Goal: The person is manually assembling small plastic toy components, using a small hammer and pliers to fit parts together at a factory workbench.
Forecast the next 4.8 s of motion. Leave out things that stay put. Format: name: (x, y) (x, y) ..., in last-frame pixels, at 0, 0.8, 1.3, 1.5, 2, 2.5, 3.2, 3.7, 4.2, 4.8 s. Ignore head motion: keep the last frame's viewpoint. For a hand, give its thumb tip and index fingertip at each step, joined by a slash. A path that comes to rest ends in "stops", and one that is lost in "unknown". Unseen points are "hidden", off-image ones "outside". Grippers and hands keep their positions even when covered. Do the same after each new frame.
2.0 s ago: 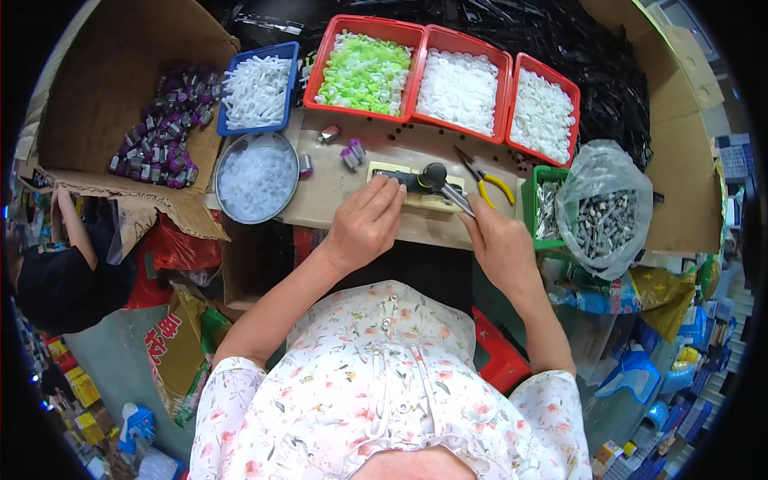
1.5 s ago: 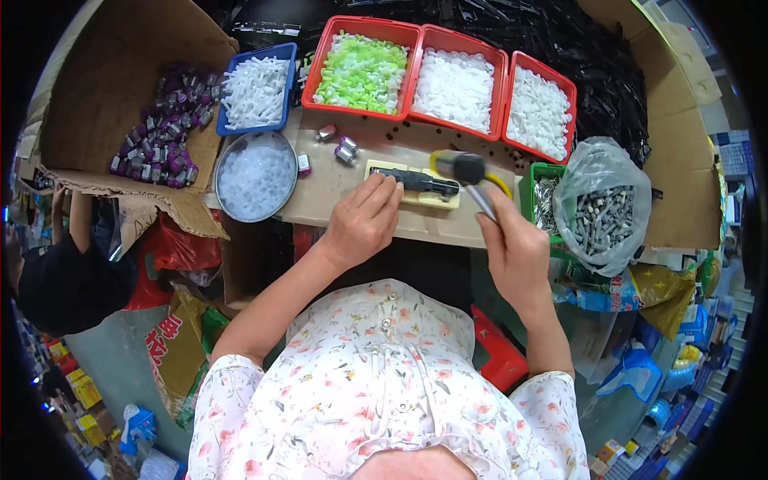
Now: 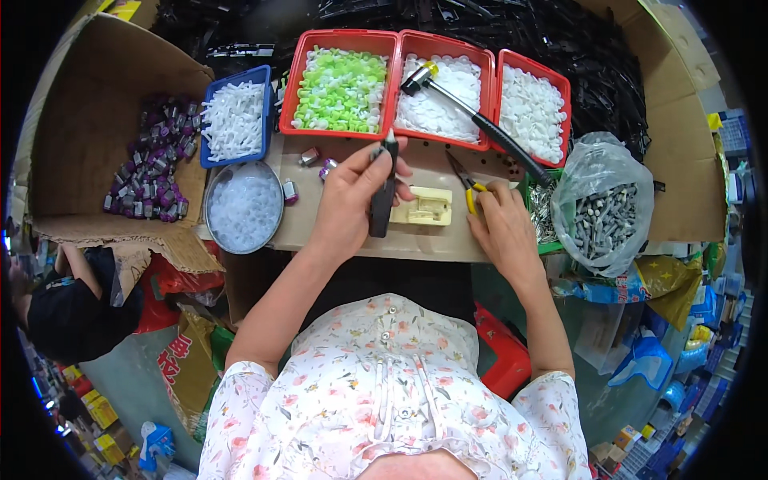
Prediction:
yellow-handled pliers: (468, 184) (457, 220) (460, 240) (448, 258) (451, 202) (456, 182) (446, 179) stops
assembled black toy body: (383, 188) (392, 215) (398, 233) (374, 283) (289, 293) hidden hidden hidden hidden hidden
black plastic half shell: hidden hidden hidden hidden hidden hidden (324, 24) (400, 112) (399, 199) (395, 199)
small silver and purple motor: (325, 174) (325, 174) (325, 174) (325, 174) (325, 174) (325, 174) (325, 174) (325, 174) (327, 173) (347, 180)
left hand: (384, 156)/(402, 141) (411, 223)/(409, 193) (412, 242)/(422, 228) (392, 266)/(411, 272) (297, 296)/(292, 294) (366, 87)/(362, 77) (333, 23)/(326, 16) (407, 168)/(398, 144) (325, 196)/(334, 174) (340, 191)/(343, 174)
right hand: (478, 217)/(485, 199) (477, 245)/(467, 228) (473, 248)/(471, 241) (462, 259)/(463, 254) (471, 219)/(462, 207) (472, 209)/(468, 188) (459, 198)/(460, 173) (401, 130)/(400, 128) (437, 220)/(430, 209) (430, 220)/(421, 210)

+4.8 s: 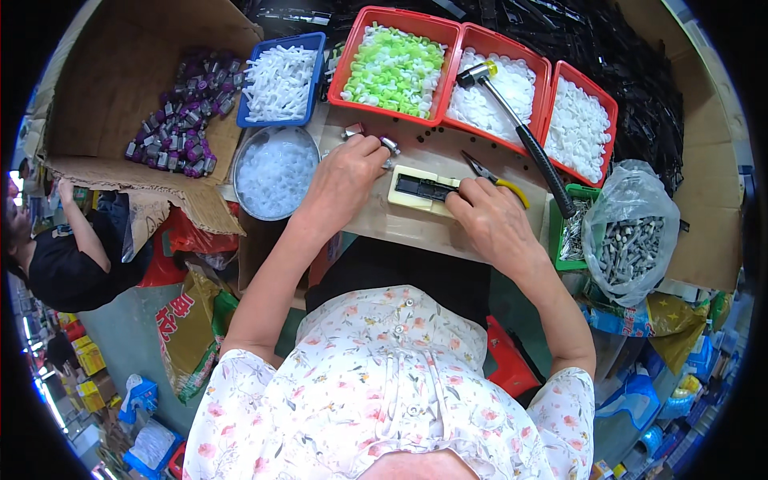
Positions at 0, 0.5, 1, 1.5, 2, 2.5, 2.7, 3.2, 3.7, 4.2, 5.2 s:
small silver and purple motor: (386, 162) (406, 188) stops
small white gear: hidden hidden hidden hidden hidden hidden hidden hidden (417, 89) (451, 128) (450, 154)
thin metal axle pin: hidden hidden hidden hidden hidden hidden hidden (590, 222) (549, 196) (457, 148) (458, 160)
left hand: (376, 173)/(383, 156) (405, 190)/(415, 176) (388, 176)/(393, 159) (390, 198)/(403, 178) (395, 201)/(398, 180) (402, 96)/(403, 89) (404, 99)/(402, 91) (405, 96)/(410, 89) (408, 89)/(412, 84) (448, 118)/(449, 116) (442, 157)/(443, 146)
right hand: (464, 216)/(456, 205) (423, 196)/(417, 171) (419, 197)/(422, 179) (422, 196)/(424, 178) (502, 210)/(507, 200) (571, 221)/(576, 218) (574, 226)/(579, 223) (592, 225)/(596, 227) (550, 205)/(556, 203) (459, 161)/(464, 161) (453, 175)/(454, 182)

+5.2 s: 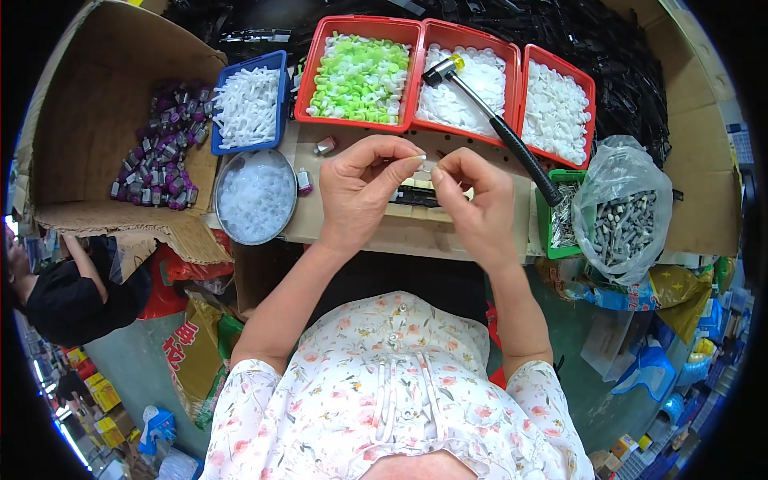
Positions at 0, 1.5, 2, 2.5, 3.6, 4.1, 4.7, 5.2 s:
small white gear: (422, 157) (416, 198) (405, 196) (406, 196) hidden (399, 195) hidden hidden
thin metal axle pin: (432, 162) (420, 195) (408, 195) (412, 194) hidden hidden hidden hidden
thin metal axle pin: hidden hidden hidden hidden hidden (562, 208) (473, 181) (467, 184)
left hand: (414, 162)/(415, 151) (416, 215)/(415, 185) (399, 225)/(396, 202) (410, 229)/(408, 205) (435, 137)/(437, 125) (442, 98)/(443, 95) (459, 173)/(461, 162) (450, 189)/(461, 176)
right hand: (428, 178)/(431, 185) (424, 196)/(427, 189) (417, 193)/(416, 186) (426, 196)/(423, 189) (570, 218)/(570, 210) (565, 212)/(569, 211) (480, 192)/(487, 191) (470, 194)/(478, 192)

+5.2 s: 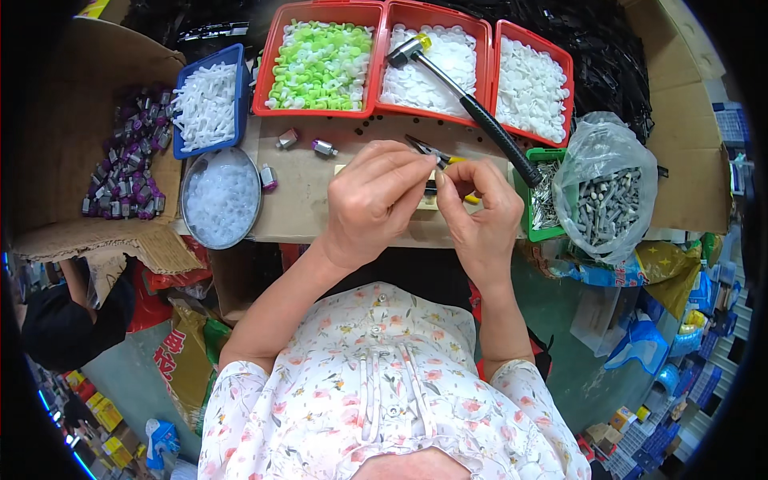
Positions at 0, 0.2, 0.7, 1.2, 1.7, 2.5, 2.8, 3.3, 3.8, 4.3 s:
flat white gear: (434, 161) (431, 165) (417, 183) (390, 188) (384, 186) (383, 187) hidden hidden hidden hidden
thin metal axle pin: (438, 168) (433, 168) (417, 190) (392, 189) (386, 188) hidden hidden hidden hidden hidden
white toothed gear: hidden hidden hidden hidden hidden hidden hidden hidden (513, 95) (467, 137)
thin metal axle pin: hidden hidden hidden hidden hidden hidden hidden hidden (540, 190) (474, 159)
left hand: (420, 175)/(430, 160) (415, 178)/(425, 165) (411, 200)/(410, 175) (382, 206)/(375, 178) (381, 218)/(384, 198) (372, 212)/(379, 196) (383, 213)/(392, 196) (507, 105)/(511, 103) (512, 96)/(516, 90) (455, 137)/(467, 122)
right hand: (441, 179)/(450, 177) (432, 175)/(438, 173) (424, 189)/(427, 176) (405, 198)/(401, 187) (400, 197)/(396, 189) (430, 197)/(422, 176) (551, 195)/(552, 186) (537, 195)/(541, 192) (543, 194)/(546, 191) (480, 165)/(490, 152)

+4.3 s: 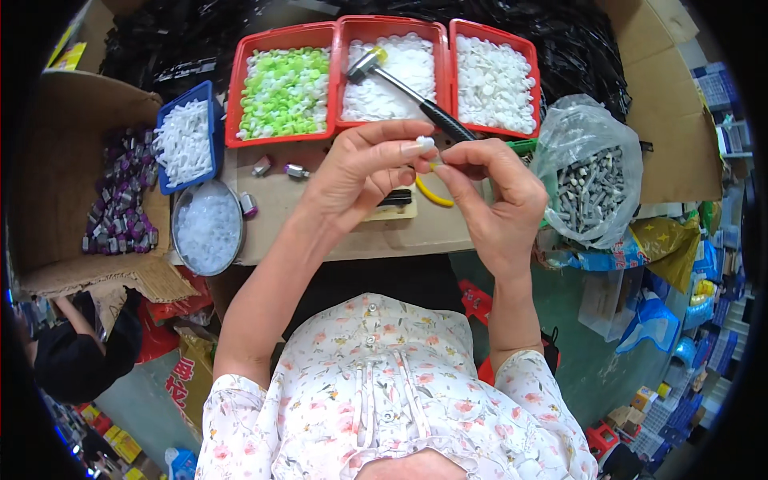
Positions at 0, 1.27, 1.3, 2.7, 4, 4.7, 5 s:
white toothed gear: (425, 143) (388, 195) (387, 194) (369, 198) (364, 199) stops
thin metal axle pin: (433, 164) (398, 191) (397, 191) (378, 195) (372, 198) hidden hidden
left hand: (411, 145)/(424, 128) (378, 195)/(397, 171) (378, 194)/(397, 168) (379, 215)/(382, 183) (366, 227)/(367, 208) (370, 224)/(370, 208) (361, 230)/(359, 212)
right hand: (441, 169)/(449, 155) (403, 201)/(405, 185) (403, 200)/(404, 186) (389, 203)/(385, 191) (393, 192)/(381, 180) (447, 182)/(435, 163) (573, 176)/(574, 167)

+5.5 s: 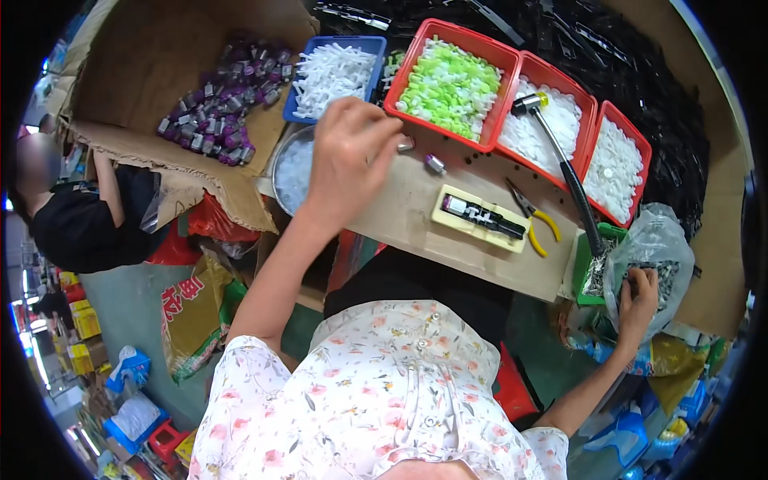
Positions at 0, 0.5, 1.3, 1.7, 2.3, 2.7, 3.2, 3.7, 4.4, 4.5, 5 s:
grey plastic sleeve piece: hidden (641, 275) (644, 278) (646, 266) (635, 266) (633, 265) (630, 247) (479, 220) (490, 231) (488, 233) (502, 233)
white plastic rod: hidden hidden hidden (355, 68) (363, 88) (368, 101) (346, 163) (423, 185) (469, 219) (470, 222) (481, 222)
left hand: (391, 141)/(395, 124) (363, 75)/(368, 68) (378, 50)/(381, 45) (353, 68)/(365, 58) (365, 100)/(370, 98) (365, 102)/(363, 96) (344, 165)/(338, 160) (424, 194)/(426, 181) (452, 220)/(460, 189) (448, 223)/(466, 195) (474, 228)/(474, 215)
right hand: (629, 283)/(633, 272) (643, 277)/(647, 276) (644, 278)/(647, 277) (644, 268)/(649, 267) (635, 269)/(639, 266) (632, 267)/(636, 266) (627, 254)/(636, 241) (483, 234)/(490, 219) (493, 239)/(498, 226) (491, 244)/(492, 231) (499, 258)/(510, 231)

